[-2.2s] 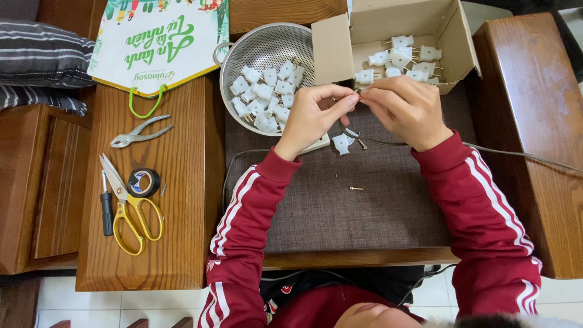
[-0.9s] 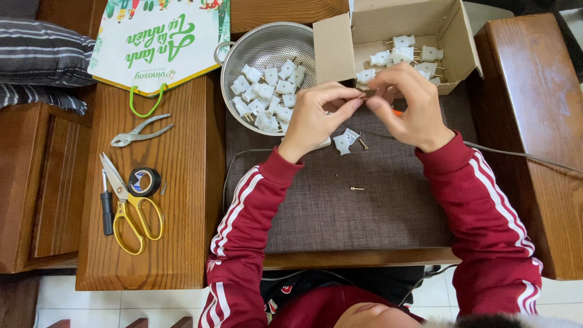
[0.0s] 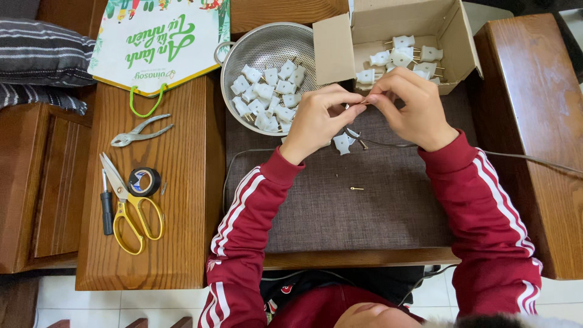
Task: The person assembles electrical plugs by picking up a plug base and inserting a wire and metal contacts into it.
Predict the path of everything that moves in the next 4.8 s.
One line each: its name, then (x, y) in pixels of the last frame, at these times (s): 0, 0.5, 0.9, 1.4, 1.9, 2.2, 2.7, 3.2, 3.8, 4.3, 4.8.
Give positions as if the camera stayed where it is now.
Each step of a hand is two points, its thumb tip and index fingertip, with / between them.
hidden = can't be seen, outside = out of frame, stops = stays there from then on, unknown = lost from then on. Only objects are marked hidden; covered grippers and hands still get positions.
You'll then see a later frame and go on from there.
grey electrical cable: (483, 151) (475, 132) (475, 120) (477, 102) (476, 102) (477, 102) (477, 101) (477, 102) stops
brass plug pin: (357, 189) (357, 189) (357, 189) (357, 189) (357, 189) (357, 189) (360, 189) (350, 153) (328, 74) (345, 86) (351, 91)
left hand: (358, 106)/(366, 96) (355, 94)/(356, 84) (356, 93)/(355, 87) (364, 104)/(359, 94) (353, 177)/(362, 165) (355, 163)/(357, 169) (354, 194)/(354, 183) (362, 163)/(369, 160) (327, 79)/(332, 69) (345, 91)/(345, 86) (349, 94)/(345, 90)
right hand: (369, 92)/(374, 95) (381, 80)/(381, 82) (356, 103)/(359, 95) (368, 90)/(364, 89) (378, 79)/(369, 83) (377, 79)/(369, 84) (375, 81)/(366, 85) (381, 77)/(368, 84) (365, 93)/(362, 93) (360, 101)/(359, 105) (362, 98)/(359, 102)

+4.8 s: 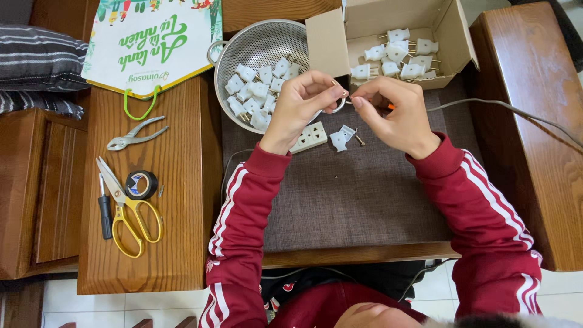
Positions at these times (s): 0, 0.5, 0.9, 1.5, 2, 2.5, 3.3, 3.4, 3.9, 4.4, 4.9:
grey electrical cable: (470, 99) (470, 99) (470, 99) (470, 99) (469, 98) (464, 101) (463, 109) stops
brass plug pin: (341, 87) (338, 84) (338, 84) (340, 85) (336, 80) (331, 80) (323, 72) (325, 71) (327, 76) stops
left hand: (342, 90)/(339, 87) (345, 90)/(343, 85) (345, 90)/(343, 85) (347, 91)/(345, 84) (344, 85)/(345, 80) (343, 84)/(338, 82) (332, 79)/(333, 72) (334, 80)/(336, 72) (337, 81)/(337, 76) (337, 83)/(338, 77) (339, 85)/(341, 79)
right hand: (355, 94)/(353, 98) (356, 93)/(355, 97) (355, 93)/(354, 96) (355, 92)/(355, 96) (355, 89)/(356, 89) (370, 84)/(368, 83) (341, 182)/(341, 177) (340, 182)/(340, 180) (337, 183)/(335, 183) (327, 177)/(329, 176) (340, 123)/(344, 119)

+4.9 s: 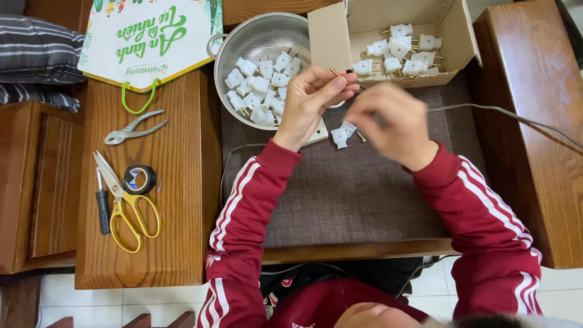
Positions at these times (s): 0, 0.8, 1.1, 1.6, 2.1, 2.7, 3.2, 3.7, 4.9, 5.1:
brass plug pin: (335, 73) (337, 71) (338, 70) (344, 75) (350, 81) (350, 79) stops
left hand: (343, 80)/(345, 74) (343, 75)/(348, 65) (342, 75)/(349, 65) (347, 82)/(356, 74) (355, 84)/(362, 76) (355, 83)/(360, 74) (356, 83)/(362, 77) (354, 83)/(360, 79) (353, 83)/(358, 74) (353, 83)/(357, 72)
right hand: (344, 118)/(348, 114) (363, 82)/(367, 83) (364, 82)/(367, 83) (369, 78)/(375, 84) (358, 83)/(360, 81) (362, 84)/(357, 88) (362, 82)/(358, 87) (359, 82)/(355, 88) (359, 81)/(357, 81) (359, 82)/(357, 80)

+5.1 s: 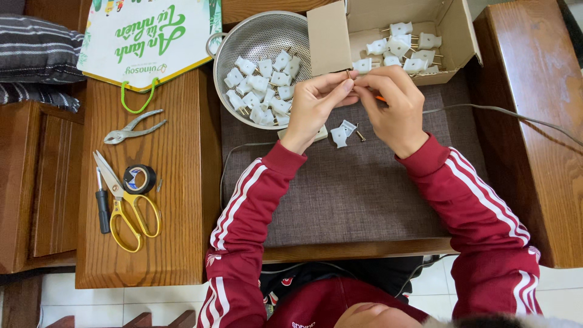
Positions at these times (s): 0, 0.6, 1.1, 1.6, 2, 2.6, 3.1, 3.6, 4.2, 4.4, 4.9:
brass plug pin: (349, 75) (347, 74) (335, 66) (336, 66) (346, 74) (352, 77) (352, 79) (352, 79) (352, 79) (352, 78) (348, 76)
left hand: (352, 82)/(356, 71) (349, 79)/(355, 70) (339, 73)/(346, 66) (339, 73)/(346, 63) (350, 79)/(355, 72) (352, 83)/(356, 75) (354, 85)/(357, 78) (353, 85)/(358, 78) (353, 85)/(357, 78) (353, 85)/(357, 78) (350, 81)/(355, 75)

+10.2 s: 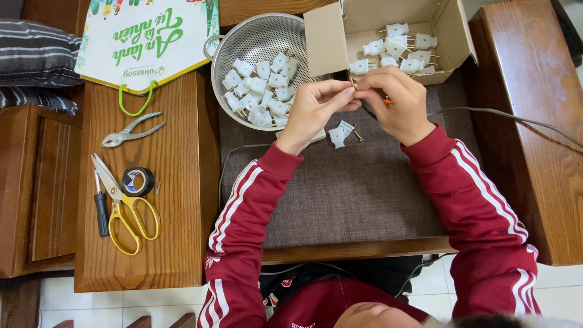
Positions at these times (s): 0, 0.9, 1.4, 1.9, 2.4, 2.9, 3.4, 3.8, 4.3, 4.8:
grey electrical cable: (470, 108) (472, 108) (478, 113) (479, 111) (470, 109) (470, 111) (492, 119) (475, 115) stops
brass plug pin: (353, 82) (347, 79) (362, 98) (328, 69) (324, 65) (324, 66) (332, 72) (329, 68) (331, 70) (325, 65)
tiny screw: hidden hidden hidden hidden (332, 70) (332, 72) (341, 79) (337, 76) (339, 77) (333, 73)
orange screwdriver: (387, 101) (387, 101) (384, 100) (394, 44) (388, 75) (385, 78) (394, 73) (388, 70) (390, 68) (385, 67)
left hand: (354, 90)/(359, 85) (352, 86)/(355, 82) (364, 108)/(368, 103) (333, 79)/(339, 75) (328, 73)/(335, 71) (330, 74)/(336, 71) (337, 80)/(342, 79) (333, 77)/(337, 74) (334, 79)/(338, 75) (330, 75)/(334, 71)
right hand: (355, 86)/(357, 85) (351, 89)/(354, 87) (395, 105)/(395, 98) (411, 45)/(396, 43) (394, 68)/(398, 73) (391, 70)/(396, 76) (401, 69)/(411, 67) (394, 63)/(406, 65) (409, 66)/(413, 52) (393, 60)/(405, 62)

